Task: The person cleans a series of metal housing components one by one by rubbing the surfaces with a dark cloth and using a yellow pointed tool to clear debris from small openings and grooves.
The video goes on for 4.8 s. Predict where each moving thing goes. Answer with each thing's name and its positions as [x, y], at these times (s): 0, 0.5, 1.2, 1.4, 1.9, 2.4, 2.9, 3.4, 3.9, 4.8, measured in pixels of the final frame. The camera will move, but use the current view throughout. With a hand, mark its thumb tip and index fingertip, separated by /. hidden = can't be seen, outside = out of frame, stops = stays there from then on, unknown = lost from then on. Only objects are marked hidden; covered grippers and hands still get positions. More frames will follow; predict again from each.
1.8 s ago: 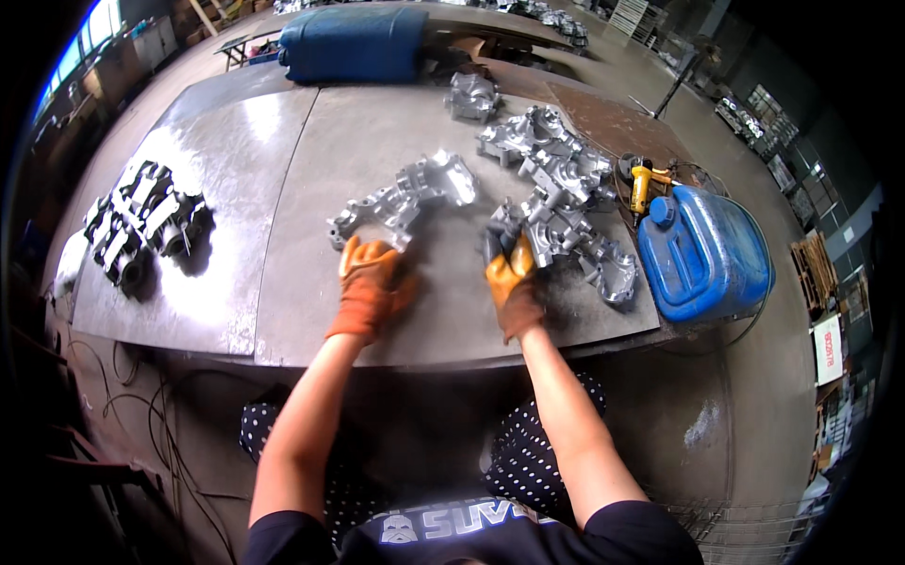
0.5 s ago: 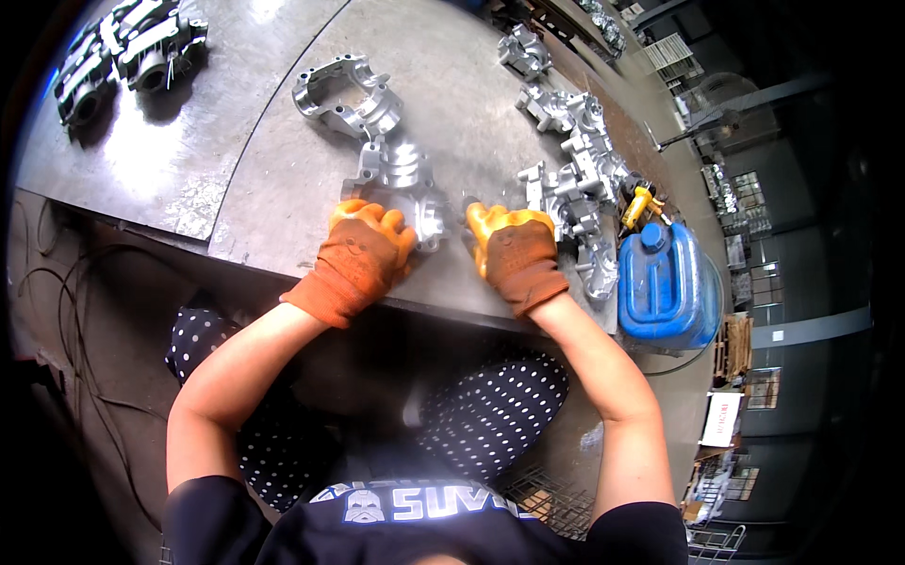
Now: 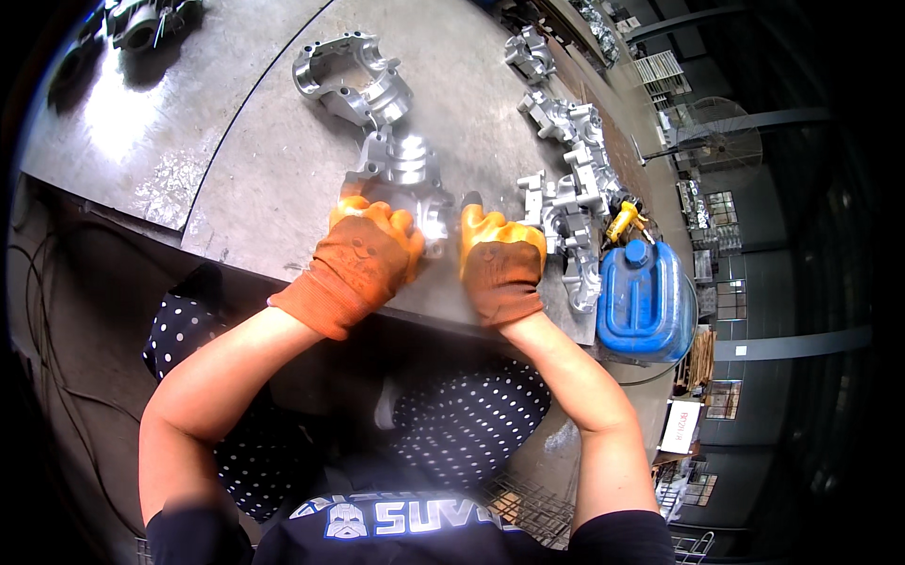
silver metal housing (two linked halves): [390, 153] [393, 155] [389, 174] [386, 179] [387, 180] [408, 181] [394, 173] [366, 171] [388, 169] [401, 209]
dark-handled pointed deburring tool: [471, 206] [474, 204] [432, 261] [424, 274] [427, 293] [520, 274] [502, 269] [492, 235] [476, 263] [467, 160]
left hand: [413, 264]/[399, 246] [415, 261]/[398, 248] [351, 284]/[358, 259] [338, 287]/[351, 258] [323, 279]/[346, 259] [462, 332]/[480, 261] [416, 285]/[416, 243] [432, 281]/[425, 240] [371, 190]/[380, 127] [379, 188]/[383, 146]
right hand: [480, 237]/[483, 231] [484, 227]/[485, 206] [495, 295]/[463, 270] [478, 297]/[453, 281] [447, 307]/[430, 286] [510, 234]/[488, 249] [502, 276]/[518, 267] [519, 258]/[519, 253] [476, 269]/[472, 267] [472, 175]/[478, 160]

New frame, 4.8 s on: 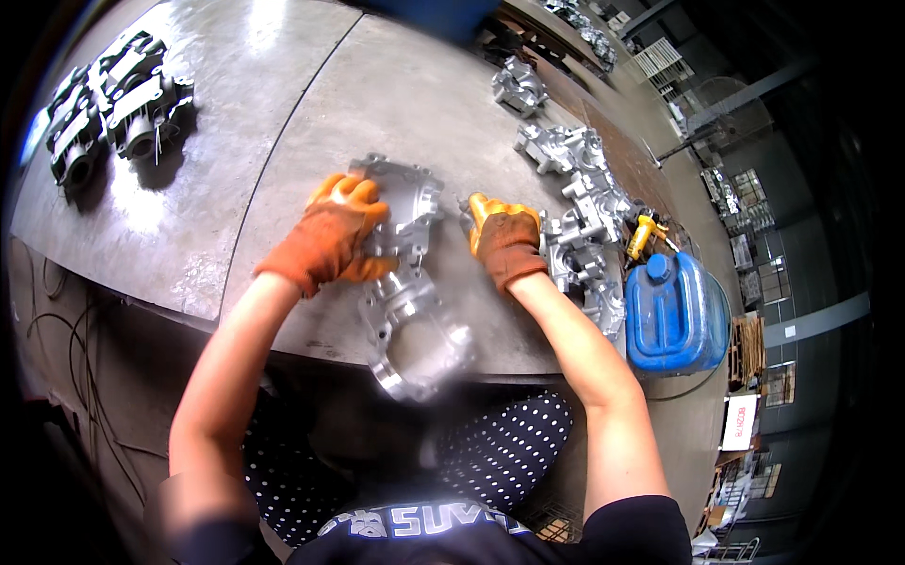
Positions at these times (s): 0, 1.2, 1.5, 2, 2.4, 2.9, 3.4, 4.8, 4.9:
silver metal housing (two linked halves): [406, 275] [395, 276] [396, 277] [382, 268] [378, 270] [377, 274] [375, 257] [371, 264] [372, 264]
dark-handled pointed deburring tool: [467, 212] [444, 189] [445, 189] [429, 217] [416, 240] [429, 244] hidden hidden hidden
left hand: [383, 259]/[379, 219] [384, 278]/[366, 234] [383, 277]/[363, 242] [342, 264]/[335, 233] [326, 272]/[340, 234] [321, 272]/[339, 233] [344, 251]/[345, 185] [388, 335]/[365, 294] [389, 336]/[364, 298]
right hand: [474, 225]/[478, 209] [453, 212]/[453, 192] [453, 209]/[452, 195] [451, 227]/[446, 220] [449, 248]/[440, 239] [439, 256]/[436, 256] [455, 362]/[448, 332] [435, 309]/[441, 305] [434, 309]/[439, 306]

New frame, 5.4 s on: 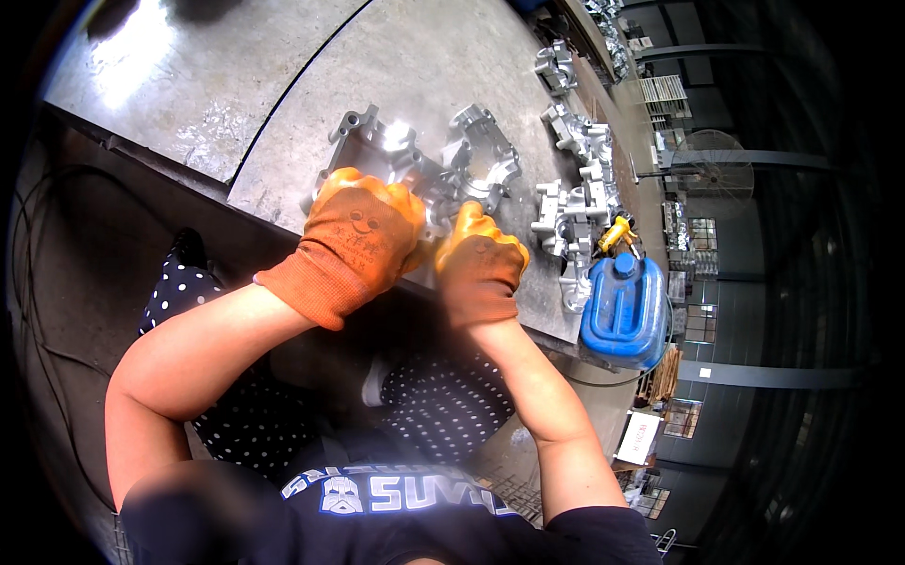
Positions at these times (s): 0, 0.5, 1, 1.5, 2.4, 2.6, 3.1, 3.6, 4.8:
silver metal housing (two linked halves): [421, 169] [422, 171] [429, 173] [425, 168] [434, 134] [425, 132] [417, 103] [419, 127] [428, 124]
dark-handled pointed deburring tool: hidden hidden hidden [411, 228] [498, 116] [492, 141] [500, 209] [462, 204] hidden
left hand: [414, 248]/[399, 212] [415, 251]/[400, 207] [412, 248]/[398, 217] [364, 236]/[373, 195] [422, 192]/[439, 129] [446, 219]/[457, 160] [437, 192]/[441, 142] [403, 230]/[398, 208] [405, 228]/[397, 212]
right hand: [458, 233]/[467, 229] [458, 237]/[469, 231] [456, 241]/[458, 228] [446, 249]/[446, 242] [491, 127]/[500, 103] [483, 157]/[494, 143] [490, 213]/[485, 202] [468, 210]/[478, 195] [459, 210]/[461, 200]

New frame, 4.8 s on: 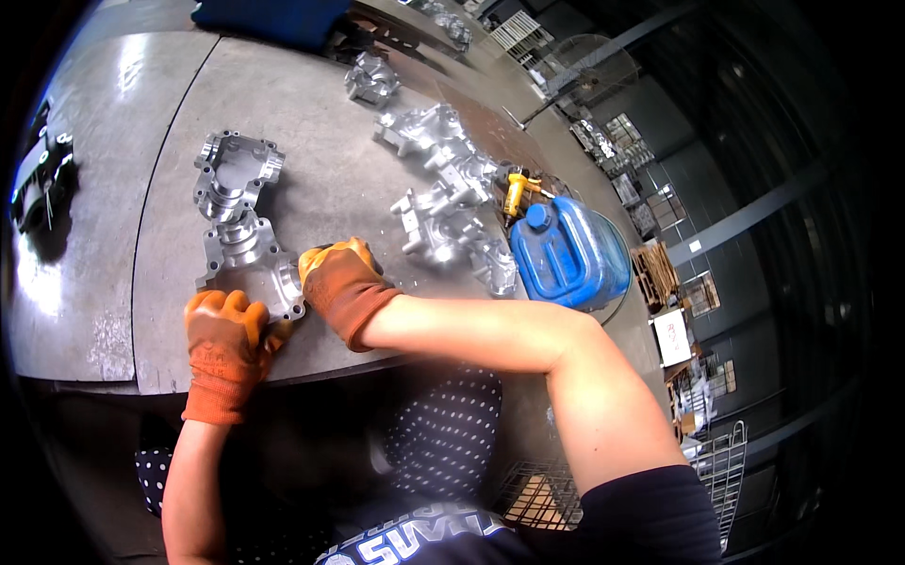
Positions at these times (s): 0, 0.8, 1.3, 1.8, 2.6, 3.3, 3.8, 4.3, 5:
silver metal housing (two linked halves): [240, 233] [249, 255] [247, 261] [248, 247] [261, 254] [255, 253] [275, 254] [271, 261] [267, 262]
dark-handled pointed deburring tool: hidden [300, 313] [311, 327] [303, 234] [370, 275] [382, 289] [385, 267] hidden hidden
left hand: [274, 331]/[259, 323] [230, 358]/[231, 335] [225, 363]/[230, 337] [240, 347]/[229, 322] [318, 337]/[294, 311] [331, 325]/[315, 283] [343, 327]/[316, 286] [354, 323]/[326, 294] [340, 326]/[324, 302]
right hand: [321, 281]/[321, 269] [350, 301]/[335, 302] [333, 325]/[313, 318] [312, 255]/[297, 243] [375, 277]/[386, 262] [380, 299]/[386, 286] [381, 281]/[383, 259] [384, 271]/[389, 262] [395, 290]/[391, 283]

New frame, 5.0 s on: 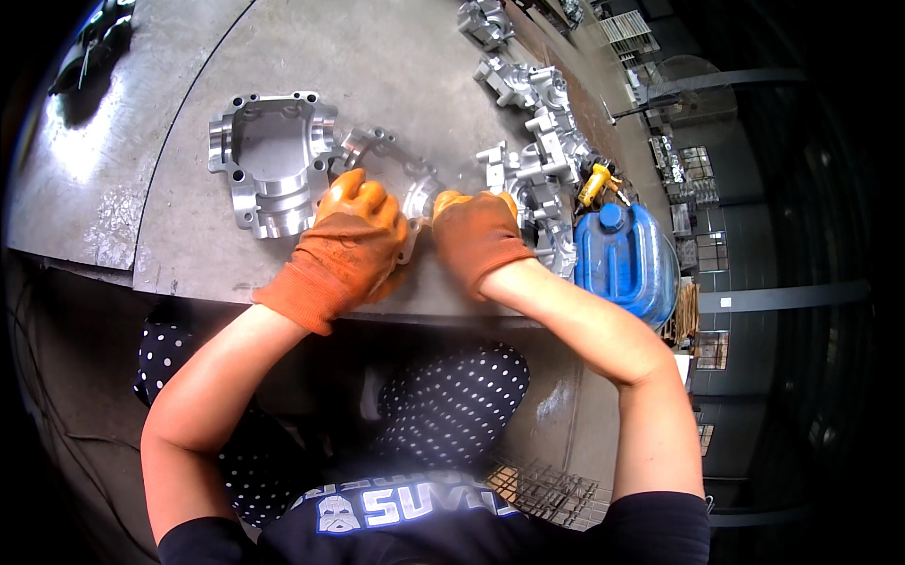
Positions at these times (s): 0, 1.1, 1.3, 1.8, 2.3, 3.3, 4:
silver metal housing (two linked halves): [332, 172] [307, 172] [314, 162] [320, 157] [337, 212] [337, 206] [290, 193]
dark-handled pointed deburring tool: hidden [412, 262] [475, 246] [424, 178] [404, 176] hidden [365, 178]
left hand: [395, 266]/[385, 234] [330, 287]/[345, 234] [403, 239]/[406, 166] [344, 206]/[344, 143] [350, 223]/[325, 164] [354, 222]/[328, 186] [284, 217]/[300, 148]
right hand: [462, 244]/[460, 235] [414, 276]/[395, 261] [452, 215]/[431, 224] [420, 193]/[420, 161] [406, 189]/[422, 171] [409, 161]/[412, 138] [415, 191]/[402, 180]

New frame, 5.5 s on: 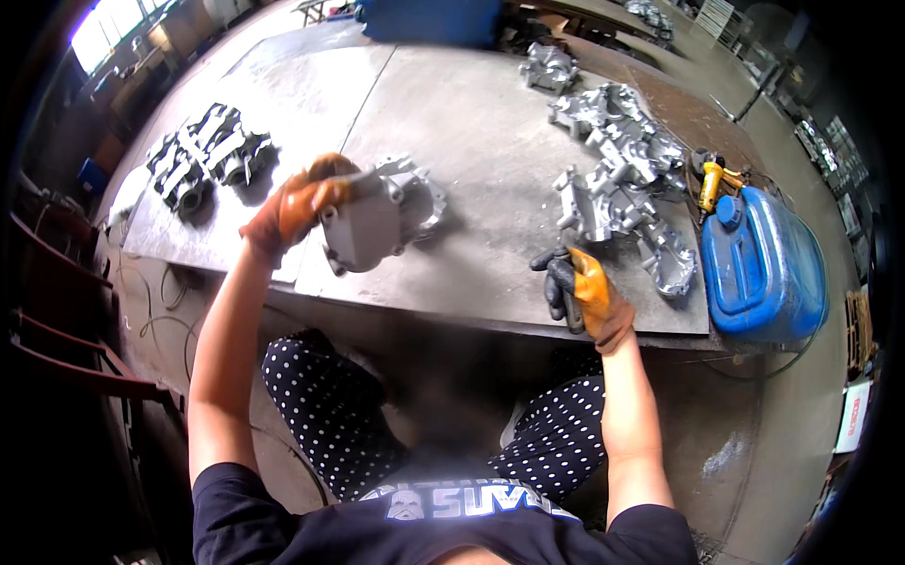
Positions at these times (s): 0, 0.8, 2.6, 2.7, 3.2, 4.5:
silver metal housing (two linked halves): [379, 212] [391, 169] [297, 84] [297, 84] [297, 84] hidden
silver metal housing (two linked halves): [622, 223] [622, 223] [622, 223] [461, 210] [464, 219] [498, 220]
dark-handled pointed deburring tool: [568, 294] [562, 312] [608, 294] [611, 290] [559, 280] [546, 277]
left hand: [331, 188]/[352, 179] [442, 203]/[458, 166] [408, 192]/[422, 166] [434, 203]/[438, 166] [479, 317]/[481, 288] [503, 314]/[484, 295]
right hand: [553, 268]/[540, 271] [540, 294]/[531, 295] [610, 257]/[592, 248] [614, 253]/[596, 246] [554, 288]/[553, 266] [539, 299]/[549, 285]

